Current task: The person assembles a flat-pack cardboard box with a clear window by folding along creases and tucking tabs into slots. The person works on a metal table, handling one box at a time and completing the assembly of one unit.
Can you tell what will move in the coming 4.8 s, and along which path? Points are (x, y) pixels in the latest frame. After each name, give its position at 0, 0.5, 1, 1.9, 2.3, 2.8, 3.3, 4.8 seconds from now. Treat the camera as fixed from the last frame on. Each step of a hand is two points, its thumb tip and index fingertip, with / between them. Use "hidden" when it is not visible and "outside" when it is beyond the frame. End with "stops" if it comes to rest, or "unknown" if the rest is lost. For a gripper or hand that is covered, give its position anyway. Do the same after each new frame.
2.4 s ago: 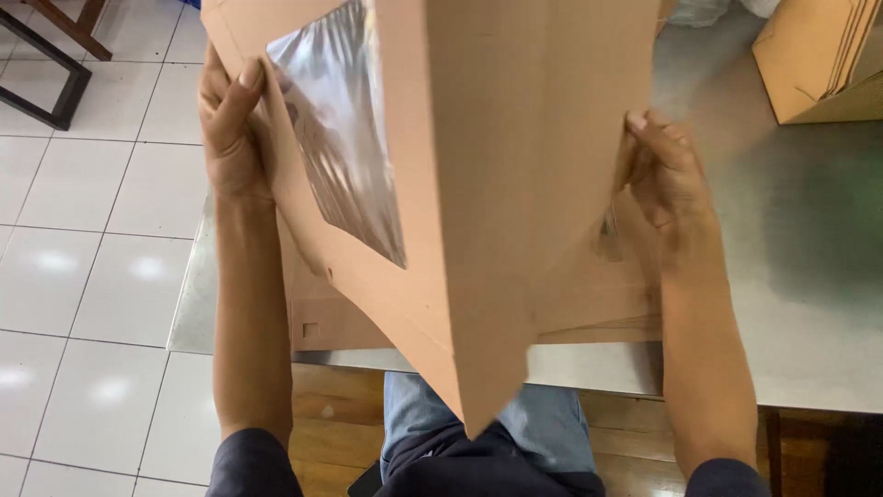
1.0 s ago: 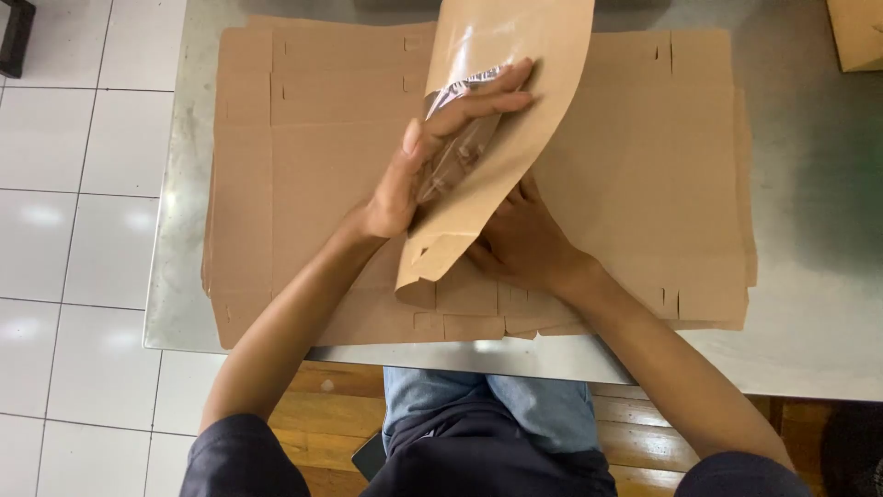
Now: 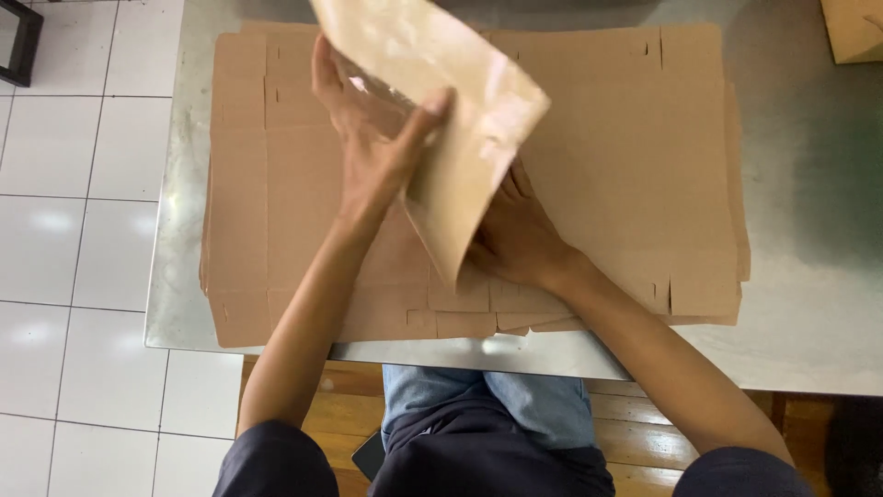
brown cardboard box blank with clear window: (531, 166) (487, 169) (560, 168) (587, 162) (584, 168) (585, 159) (585, 161) (583, 172)
left hand: (446, 106)/(322, 43) (342, 147)/(385, 88) (481, 154)/(433, 102) (548, 165)/(480, 111) (520, 147)/(478, 103) (460, 97)/(454, 68) (458, 92)/(433, 30) (456, 260)/(440, 152)
right hand: (449, 236)/(453, 193) (446, 218)/(436, 163) (384, 170)/(386, 153) (676, 91)/(684, 90) (523, 206)/(542, 96) (462, 232)/(455, 150) (463, 230)/(456, 151) (459, 259)/(453, 165)

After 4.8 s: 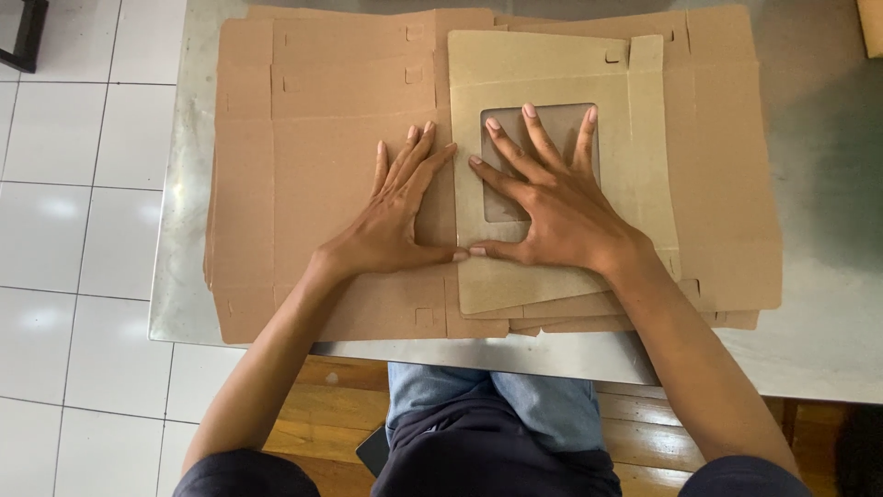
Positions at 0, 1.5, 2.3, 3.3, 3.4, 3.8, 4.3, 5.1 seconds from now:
left hand: (468, 258)/(455, 145) (453, 128)/(433, 49) (459, 225)/(443, 133) (458, 131)/(445, 56) (459, 114)/(445, 42) (463, 109)/(453, 39) (491, 157)/(521, 97) (524, 158)/(521, 101)
right hand: (472, 257)/(468, 159) (475, 255)/(470, 163) (473, 258)/(469, 165) (475, 256)/(471, 165) (475, 256)/(472, 165) (475, 256)/(471, 164) (582, 155)/(621, 82) (650, 119)/(673, 104)

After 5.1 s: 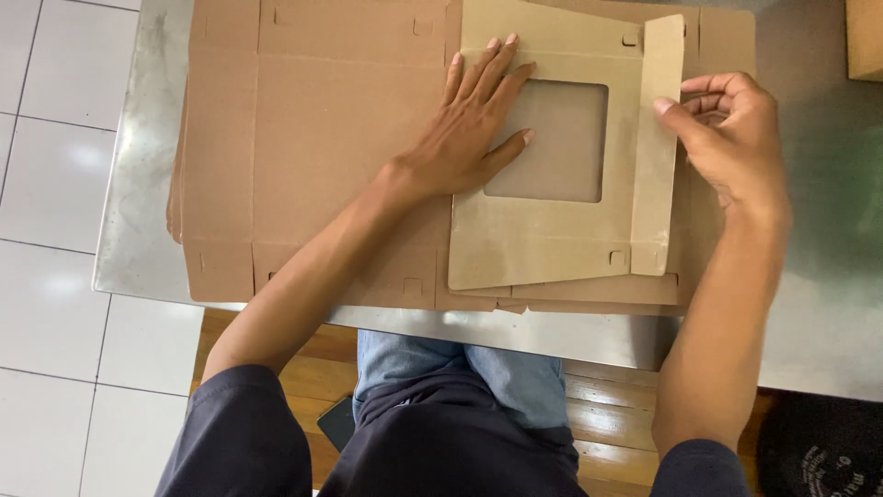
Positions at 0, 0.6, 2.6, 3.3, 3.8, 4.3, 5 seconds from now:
brown cardboard box blank with clear window: (593, 149) (592, 150) outside (418, 126) (395, 98) (388, 95) (377, 92)
left hand: (529, 130)/(534, 69) outside outside (143, 91)/(127, 40) (551, 243)/(556, 148) (547, 169)/(563, 152) (526, 168)/(557, 154)
right hand: (659, 104)/(681, 93) (568, 141)/(521, 146) outside (630, 204)/(617, 198) (578, 186)/(590, 176) (529, 208)/(598, 161) (554, 189)/(545, 195)

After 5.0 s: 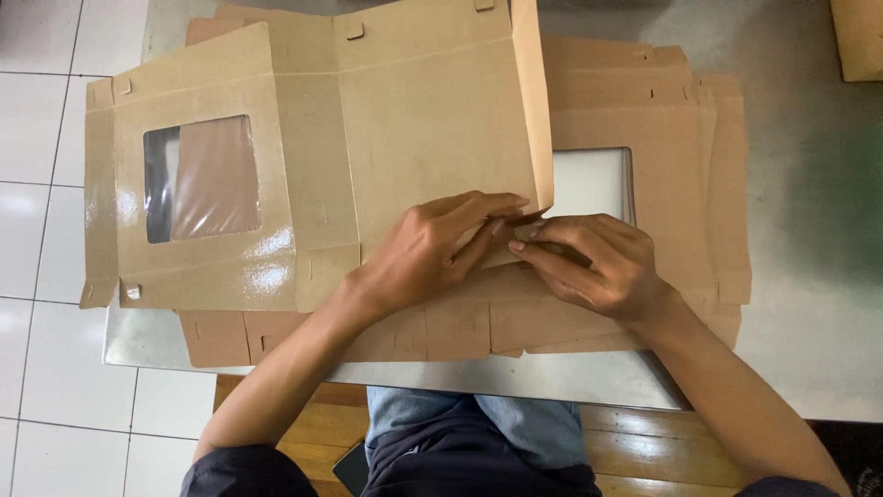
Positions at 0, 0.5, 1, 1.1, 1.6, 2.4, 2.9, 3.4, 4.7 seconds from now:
brown cardboard box blank with clear window: (338, 166) (336, 162) (354, 160) (353, 163) (343, 160) (339, 163) (337, 163) (337, 160) (356, 160)
left hand: (494, 222)/(522, 208) (499, 235)/(533, 222) (510, 241)/(534, 231) (510, 242)/(531, 231) (504, 251)/(524, 249) (497, 260)/(511, 258) (497, 263)/(520, 259) (503, 285)/(521, 255) (514, 261)/(516, 266)
right hand: (528, 238)/(518, 246) (545, 254)/(534, 259) (539, 271)/(531, 271) (535, 274)/(526, 274) (528, 284)/(521, 279) (517, 290)/(512, 286) (516, 282)/(509, 282) (521, 256)/(519, 268) (514, 288)/(526, 276)

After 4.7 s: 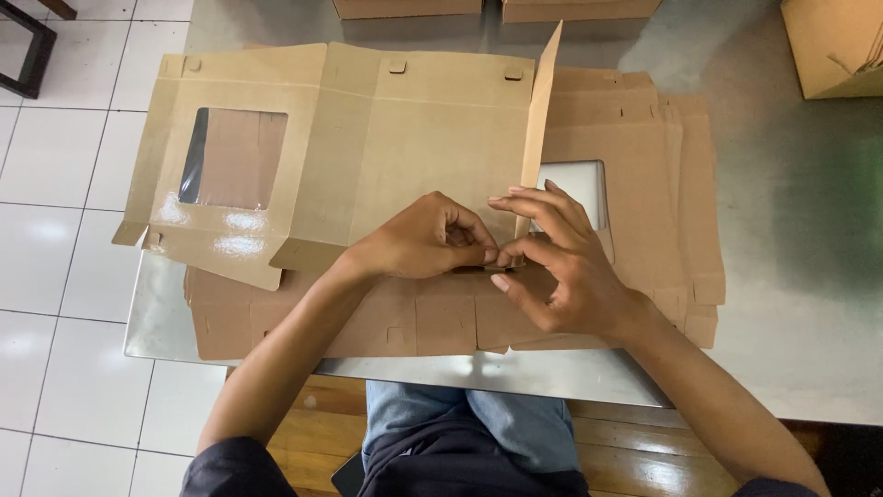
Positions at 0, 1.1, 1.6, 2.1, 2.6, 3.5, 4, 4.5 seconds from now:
brown cardboard box blank with clear window: (352, 166) (340, 166) (364, 168) (374, 172) (402, 181) (434, 169) (441, 153) (438, 145)
left hand: (493, 256)/(496, 262) (471, 273)/(482, 258) (403, 255)/(427, 243) (404, 263)/(424, 252) (402, 267)/(407, 260) (468, 238)/(472, 233) (465, 216)/(484, 223) (461, 201)/(482, 205)
right hand: (492, 279)/(504, 269) (485, 261)/(499, 257) (536, 227)/(547, 226) (500, 236)/(486, 222) (496, 249)/(501, 244) (510, 246)/(499, 249) (514, 224)/(511, 223) (532, 214)/(529, 209)

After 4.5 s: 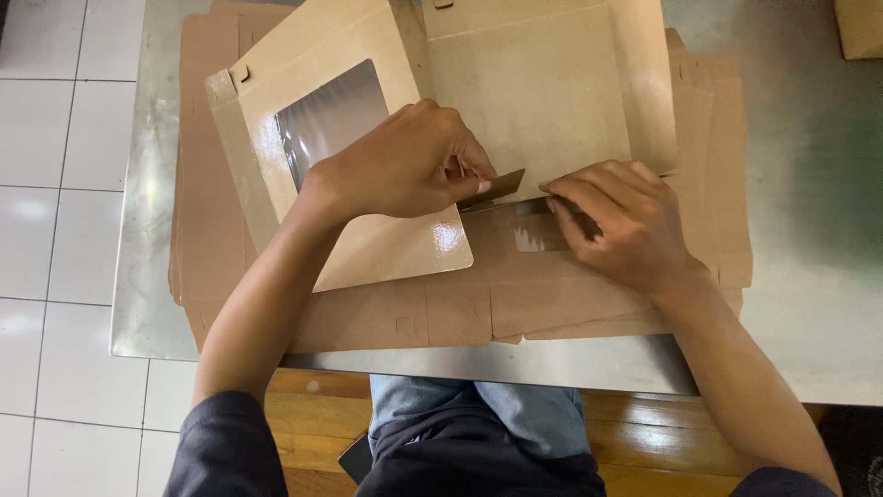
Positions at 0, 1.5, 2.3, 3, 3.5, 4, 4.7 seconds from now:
brown cardboard box blank with clear window: (444, 117) (438, 135) (433, 127) (427, 134) (425, 136) (427, 143) (436, 171)
left hand: (472, 183)/(495, 186) (488, 207)/(513, 213) (482, 203)/(501, 209) (474, 212)/(487, 220) (476, 211)/(489, 220) (474, 247)/(490, 237) (459, 262)/(476, 275)
right hand: (550, 195)/(548, 191) (496, 213)/(500, 239) (497, 205)/(502, 235) (485, 216)/(488, 234) (483, 212)/(493, 219) (485, 234)/(512, 230) (502, 256)/(509, 269)

